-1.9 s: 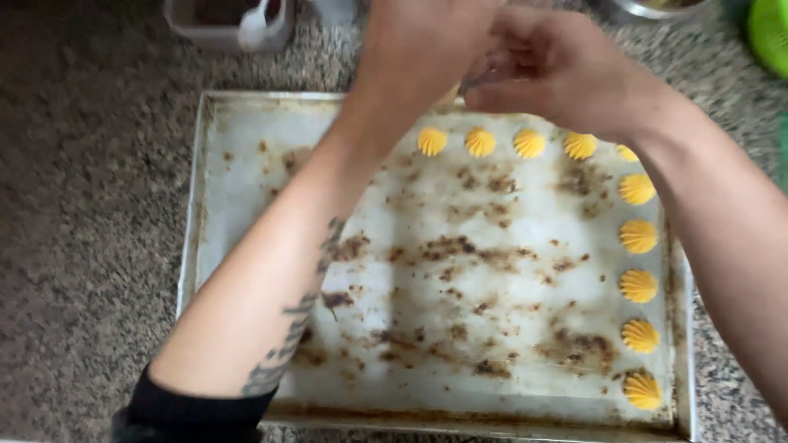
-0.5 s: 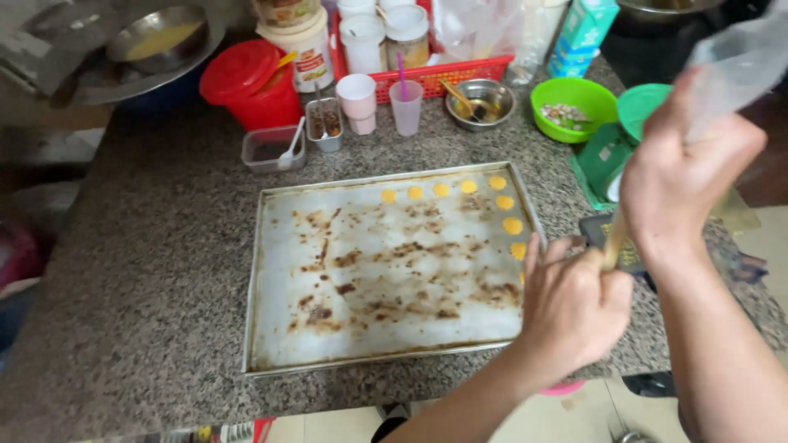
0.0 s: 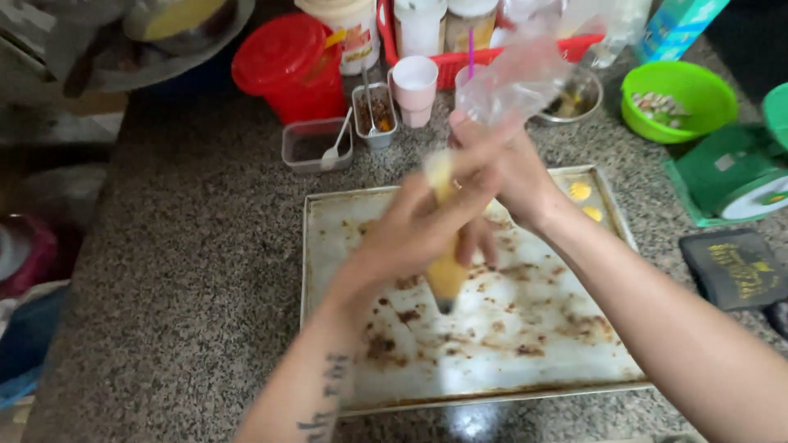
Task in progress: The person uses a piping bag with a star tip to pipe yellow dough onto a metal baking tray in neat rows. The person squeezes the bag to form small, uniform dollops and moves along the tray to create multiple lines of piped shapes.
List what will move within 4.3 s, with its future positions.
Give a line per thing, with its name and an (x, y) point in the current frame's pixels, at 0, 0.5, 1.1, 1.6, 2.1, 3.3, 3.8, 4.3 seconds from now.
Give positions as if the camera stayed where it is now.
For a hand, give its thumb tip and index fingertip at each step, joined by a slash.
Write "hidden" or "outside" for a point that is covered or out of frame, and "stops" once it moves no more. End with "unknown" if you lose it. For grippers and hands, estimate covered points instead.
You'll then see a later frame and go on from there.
clear piping bag with yellow dough: (446, 185) (381, 138) (423, 154) (429, 156) (432, 156) (390, 148) (399, 160) (403, 160)
left hand: (497, 183)/(519, 134) (421, 139)/(427, 158) (447, 141)/(439, 122) unknown
right hand: (454, 113)/(473, 142) (425, 203)/(414, 171) (432, 203)/(427, 190) (432, 202)/(428, 190) (434, 202)/(432, 192) (404, 197)/(418, 189) (410, 207)/(407, 193) (409, 207)/(408, 194)

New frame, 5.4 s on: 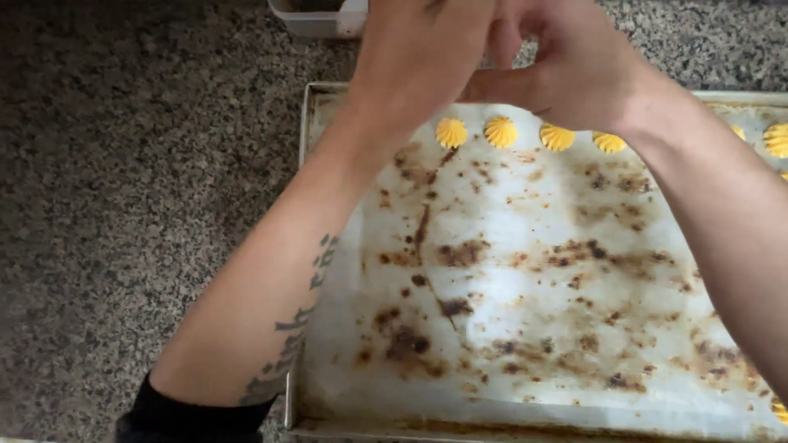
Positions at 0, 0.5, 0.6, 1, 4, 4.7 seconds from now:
clear piping bag with yellow dough: hidden (414, 33) (419, 38) (432, 33) hidden outside
left hand: outside/(497, 65) (468, 4)/outside (470, 14)/outside (473, 10)/(467, 38) outside/(380, 26) outside
right hand: (456, 89)/(524, 60) (430, 116)/(431, 89) (430, 117)/(427, 90) (433, 114)/(436, 95) (370, 104)/(364, 85) outside

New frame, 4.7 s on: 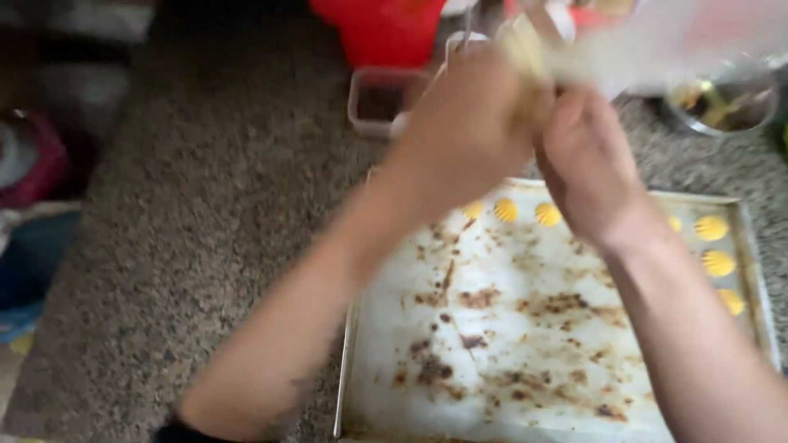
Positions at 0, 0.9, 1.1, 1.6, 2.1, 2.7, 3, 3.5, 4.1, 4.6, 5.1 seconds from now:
clear piping bag with yellow dough: (532, 68) outside outside outside outside (743, 193) (718, 194) (708, 206) (700, 205) (704, 205) (683, 202)
left hand: (553, 92)/(520, 133) outside outside outside outside (782, 215)/outside outside/(758, 245) outside/(750, 226) (750, 207)/(715, 220) (741, 206)/(714, 218) (735, 201)/(709, 214)
right hand: (562, 90)/(503, 57) outside outside outside outside (695, 246)/(691, 211) (680, 242)/(686, 238) (668, 249)/(660, 233) (661, 247)/(655, 233) (665, 248)/(659, 230) (665, 248)/(661, 230)

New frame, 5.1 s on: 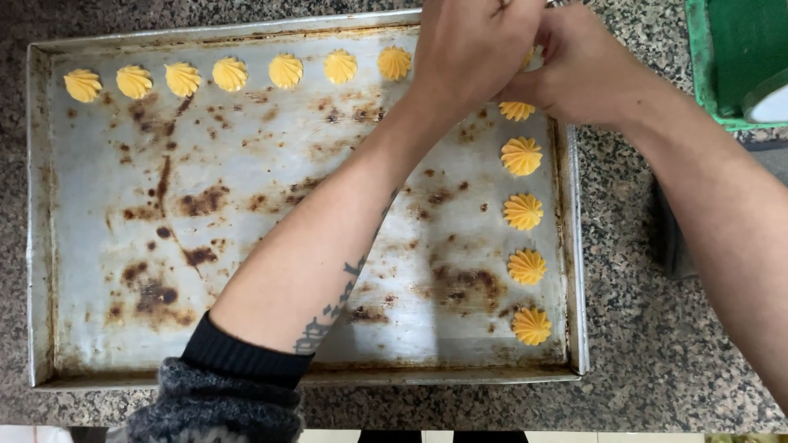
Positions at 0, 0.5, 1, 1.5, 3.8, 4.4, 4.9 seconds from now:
clear piping bag with yellow dough: (465, 1) outside outside (414, 17) (356, 19) (370, 19) (370, 17)
left hand: outside/(488, 10) outside/(502, 8) outside/(398, 16) outside/(433, 13) outside/(374, 9) outside/(345, 39) outside/(351, 36)
right hand: (480, 87)/(472, 60) (473, 74)/(468, 42) (417, 87)/(416, 73) (430, 92)/(424, 79) (388, 92)/(377, 71) (386, 93)/(380, 74) (379, 91)/(367, 67)

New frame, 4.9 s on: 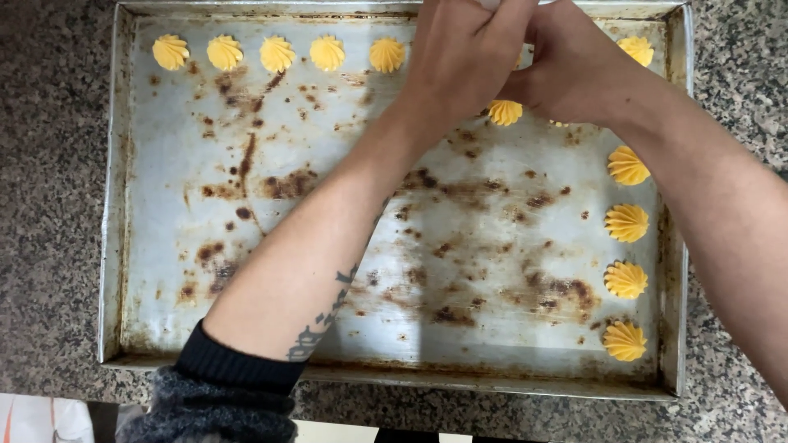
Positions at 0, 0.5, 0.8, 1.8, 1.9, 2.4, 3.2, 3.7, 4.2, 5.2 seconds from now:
clear piping bag with yellow dough: (486, 5) (415, 18) hidden hidden hidden hidden outside outside hidden hidden
left hand: outside/(473, 24) outside/(473, 4) outside/(395, 9) outside/(408, 13) outside/(410, 13) outside/(406, 17) outside outside unknown
right hand: (470, 85)/(460, 58) (454, 74)/(449, 45) (407, 77)/(439, 56) (429, 79)/(442, 79) (429, 79)/(442, 80) (432, 77)/(446, 76) outside unknown

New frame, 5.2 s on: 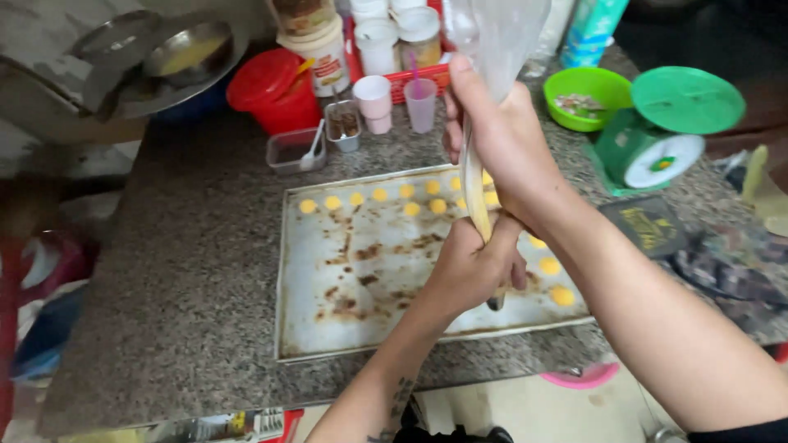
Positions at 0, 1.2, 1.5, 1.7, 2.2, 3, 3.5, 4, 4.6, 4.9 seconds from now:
clear piping bag with yellow dough: (475, 191) (396, 163) (379, 165) (386, 171) (391, 177) hidden hidden hidden hidden (352, 180)
left hand: (519, 218)/(530, 262) (403, 172)/(405, 171) (394, 158)/(392, 180) (398, 162)/(390, 181) (403, 168)/(387, 190) (402, 170)/(391, 180) (403, 172)/(392, 182) (403, 172)/(391, 181) (356, 168)/(363, 192) (364, 167)/(373, 179)
right hand: (452, 62)/(454, 122) (394, 196)/(416, 193) (397, 201)/(405, 196) (398, 206)/(404, 202) (404, 209)/(412, 206) (401, 207)/(410, 204) (400, 206)/(409, 204) (397, 204)/(406, 201) (368, 204)/(392, 195) (384, 211)/(397, 206)

